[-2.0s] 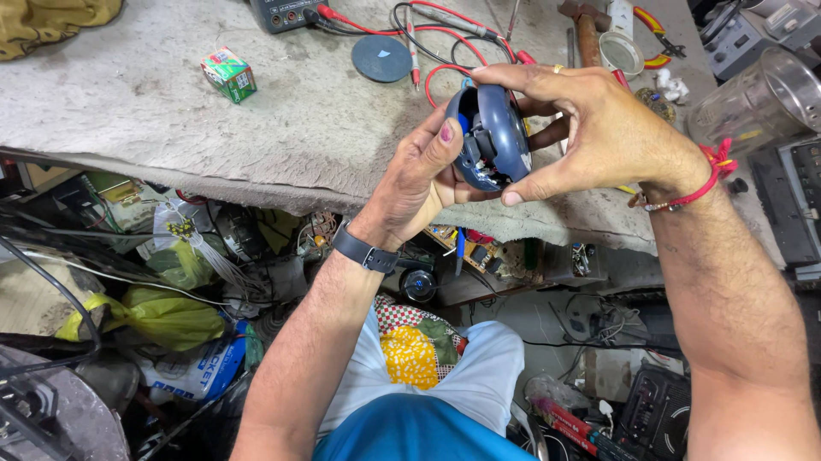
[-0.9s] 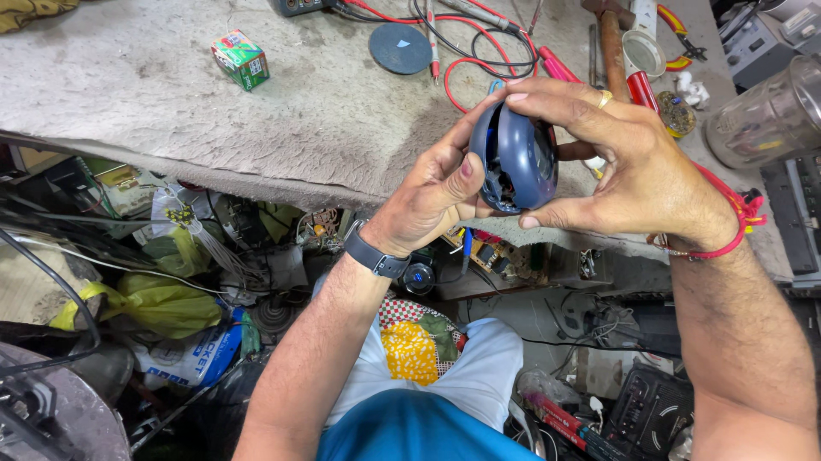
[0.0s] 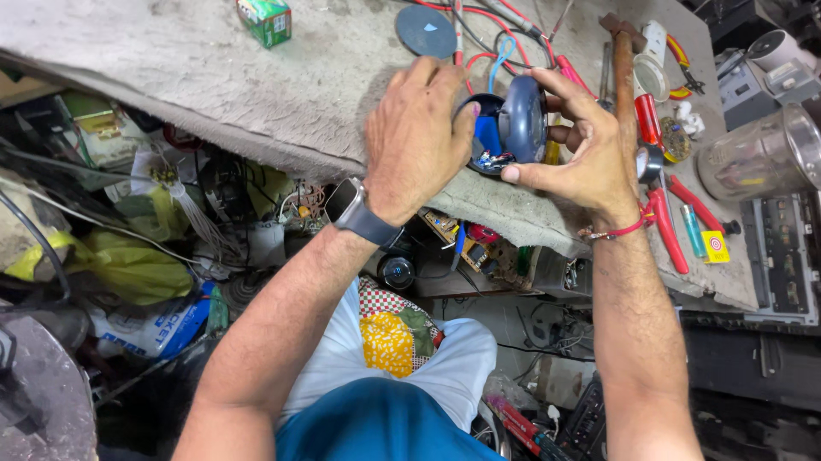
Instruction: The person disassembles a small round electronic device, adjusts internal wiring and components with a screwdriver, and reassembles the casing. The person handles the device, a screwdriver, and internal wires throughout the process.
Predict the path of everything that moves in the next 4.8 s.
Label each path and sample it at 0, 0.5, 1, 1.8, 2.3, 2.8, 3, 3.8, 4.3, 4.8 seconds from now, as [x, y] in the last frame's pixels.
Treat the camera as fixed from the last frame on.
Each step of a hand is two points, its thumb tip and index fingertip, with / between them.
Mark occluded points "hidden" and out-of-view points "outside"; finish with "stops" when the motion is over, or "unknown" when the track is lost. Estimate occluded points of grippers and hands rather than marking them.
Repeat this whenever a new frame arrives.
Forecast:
blue casing half with speaker driver: [523, 119] [517, 122] [522, 125] [522, 131] [517, 133] [519, 142] [518, 140] [517, 136] [520, 148] [516, 143]
blue casing half with battery: [485, 134] [483, 155] [497, 163] [489, 147] [476, 167] [481, 166] [479, 176] [480, 175] [494, 183] [482, 182]
left hand: [474, 117]/[464, 81] [486, 116]/[481, 114] [492, 120]/[489, 107] [503, 129]/[483, 106] [496, 138]/[488, 126] [496, 136]/[504, 125] [496, 126]/[497, 125] [493, 137]/[491, 130] [493, 155]/[497, 129] [490, 147]/[493, 128]
right hand: [506, 178]/[535, 75] [509, 171]/[526, 79] [510, 175]/[526, 82] [505, 186]/[547, 88] [503, 191]/[546, 96] [531, 173]/[533, 152] [548, 158]/[534, 141] [534, 175]/[529, 155] [539, 180]/[543, 137] [539, 173]/[541, 128]

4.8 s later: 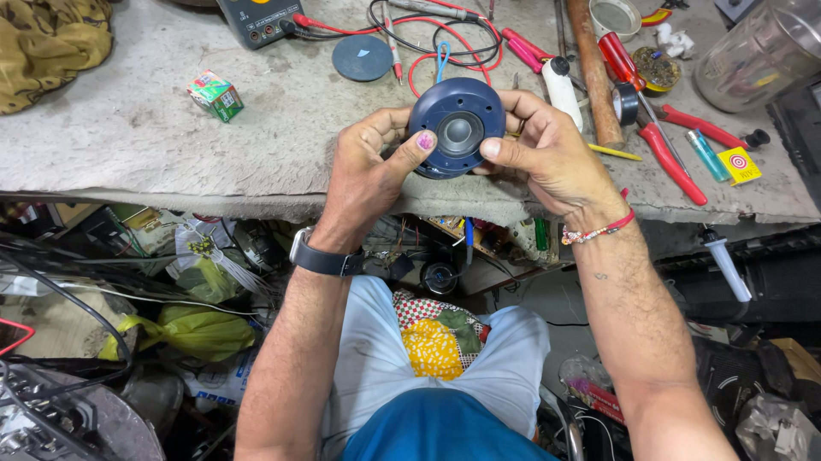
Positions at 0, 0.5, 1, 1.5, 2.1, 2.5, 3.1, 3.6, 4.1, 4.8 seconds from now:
right hand: [486, 146]/[479, 102] [494, 133]/[478, 102] [497, 134]/[477, 102] [492, 136]/[477, 97] [501, 132]/[482, 89] [490, 137]/[474, 99] [495, 137]/[477, 97] [486, 142]/[471, 90] [489, 138]/[473, 94] [491, 147]/[476, 98]

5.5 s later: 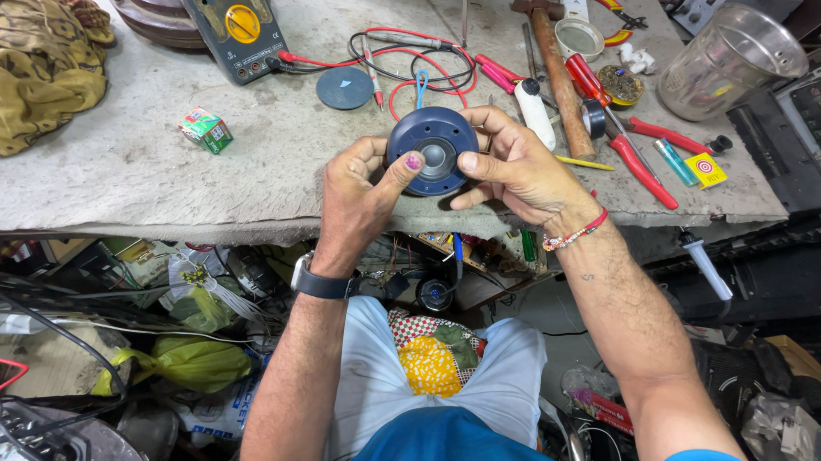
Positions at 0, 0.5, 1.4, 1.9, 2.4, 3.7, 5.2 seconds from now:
blue casing half with speaker driver: [432, 151] [435, 153] [430, 154] [419, 108] [390, 161] [395, 164] [394, 174]
yellow-handled screwdriver: hidden hidden hidden hidden [470, 135] [513, 105] [465, 177]
left hand: [419, 158]/[411, 152] [422, 161]/[412, 153] [418, 169]/[407, 141] [405, 122]/[392, 85] [366, 179]/[369, 140] [417, 209]/[358, 105] [408, 213]/[350, 105]
right hand: [465, 156]/[448, 123] [468, 160]/[452, 123] [456, 168]/[453, 128] [430, 131]/[442, 89] [412, 186]/[407, 159] [498, 118]/[505, 100] [434, 170]/[444, 165]

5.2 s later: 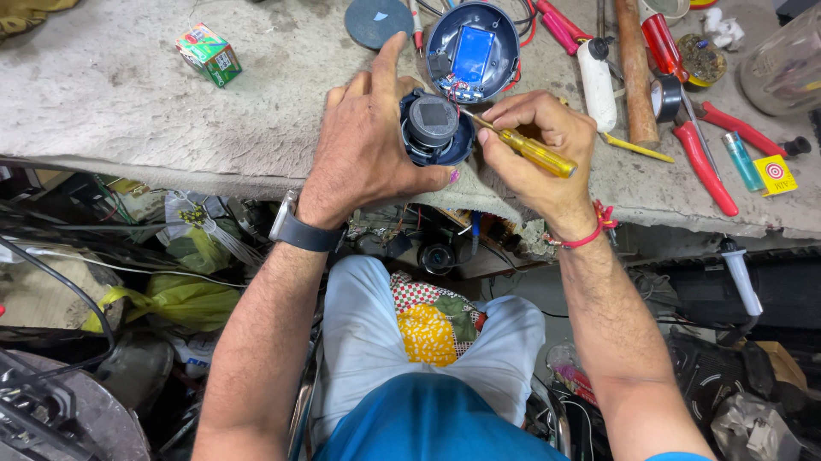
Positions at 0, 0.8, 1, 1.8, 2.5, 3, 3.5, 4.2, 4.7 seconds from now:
yellow-handled screwdriver: [523, 146] [577, 70] [543, 134] [538, 136] [538, 99] [527, 94] [528, 162] [541, 75] [541, 75]
pink-handled screwdriver: [559, 31] [559, 31] [559, 31] [559, 31] [559, 31] [559, 31] [559, 31] [559, 31] [543, 63]
left hand: [444, 177]/[394, 31] [447, 173]/[385, 23] [448, 170]/[385, 22] [449, 170]/[381, 26] [447, 173]/[386, 27] [451, 170]/[384, 24] [446, 169]/[377, 16] [453, 181]/[376, 14] [450, 179]/[367, 14]
right hand: [486, 130]/[500, 126] [521, 85]/[530, 77] [491, 137]/[513, 120] [487, 140]/[507, 131] [495, 118]/[514, 101] [466, 113]/[498, 93] [476, 157]/[493, 147] [587, 34]/[606, 38] outside

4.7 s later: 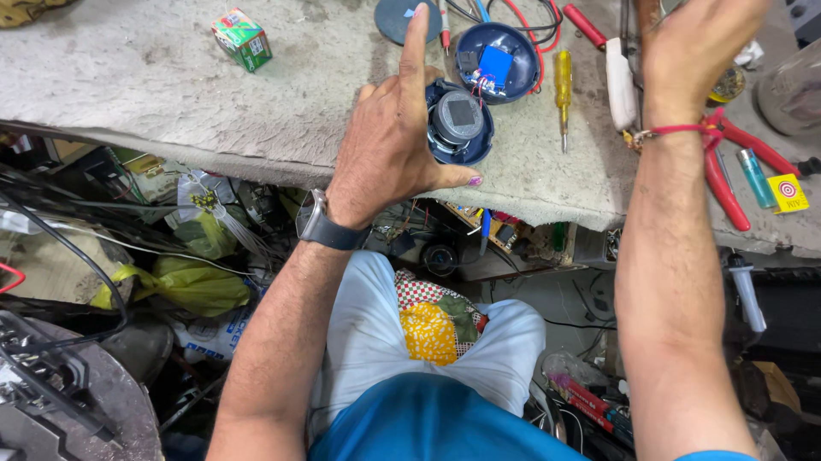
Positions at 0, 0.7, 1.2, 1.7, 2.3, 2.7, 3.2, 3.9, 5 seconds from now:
blue casing half with speaker driver: [459, 123] [457, 119] [462, 122] [468, 101] [464, 90] [464, 96] [462, 94] [471, 99] [464, 107]
pink-handled screwdriver: [574, 68] [549, 114] [533, 129] [556, 102] [533, 83] [563, 82] [487, 185] [596, 129] [544, 49]
left hand: [471, 183]/[412, 17] [474, 187]/[410, 19] [473, 181]/[418, 17] [490, 155]/[453, 37] [486, 136]/[448, 35] [474, 141]/[428, 7] [476, 127]/[416, 12] [475, 145]/outside [473, 163]/outside
right hand: outside [527, 123]/[541, 119] [506, 135]/[524, 128] [522, 105]/[531, 92] [510, 82]/[511, 72] [542, 80]/[535, 68] [499, 174]/[489, 156] [578, 129]/[595, 123] [505, 49]/[514, 50]

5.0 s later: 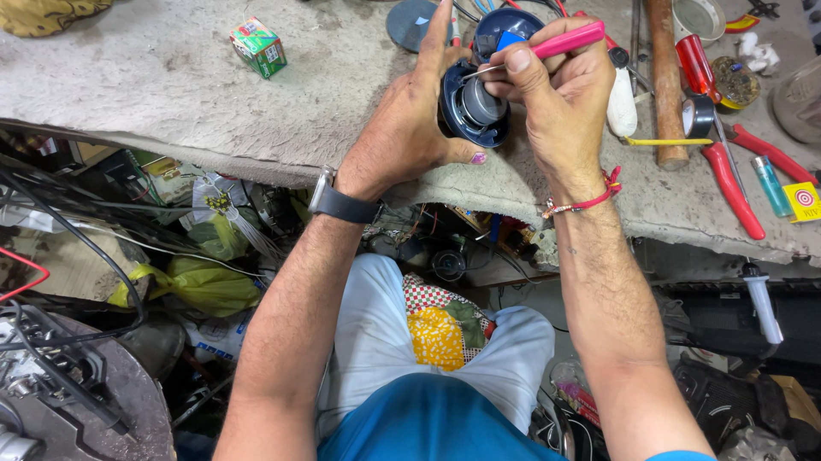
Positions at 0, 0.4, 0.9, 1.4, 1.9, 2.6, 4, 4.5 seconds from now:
blue casing half with speaker driver: [475, 106] [473, 104] [474, 106] [471, 109] [480, 106] [487, 90] [498, 117] [496, 119]
pink-handled screwdriver: [552, 46] [545, 71] [549, 60] [527, 56] [520, 41] [612, 91] [632, 111] [607, 66]
left hand: [483, 162]/outside [485, 161]/outside [485, 161]/outside [483, 161]/outside [491, 168]/outside [498, 106]/[457, 34] [494, 170]/[470, 28] [499, 175]/[471, 11]
right hand: [514, 48]/[524, 50] [511, 73]/[535, 57] [512, 63]/[538, 46] [480, 69]/[507, 48] [476, 58]/[489, 52] [631, 72]/[608, 68] [609, 94]/[623, 82] [630, 46]/[621, 39]

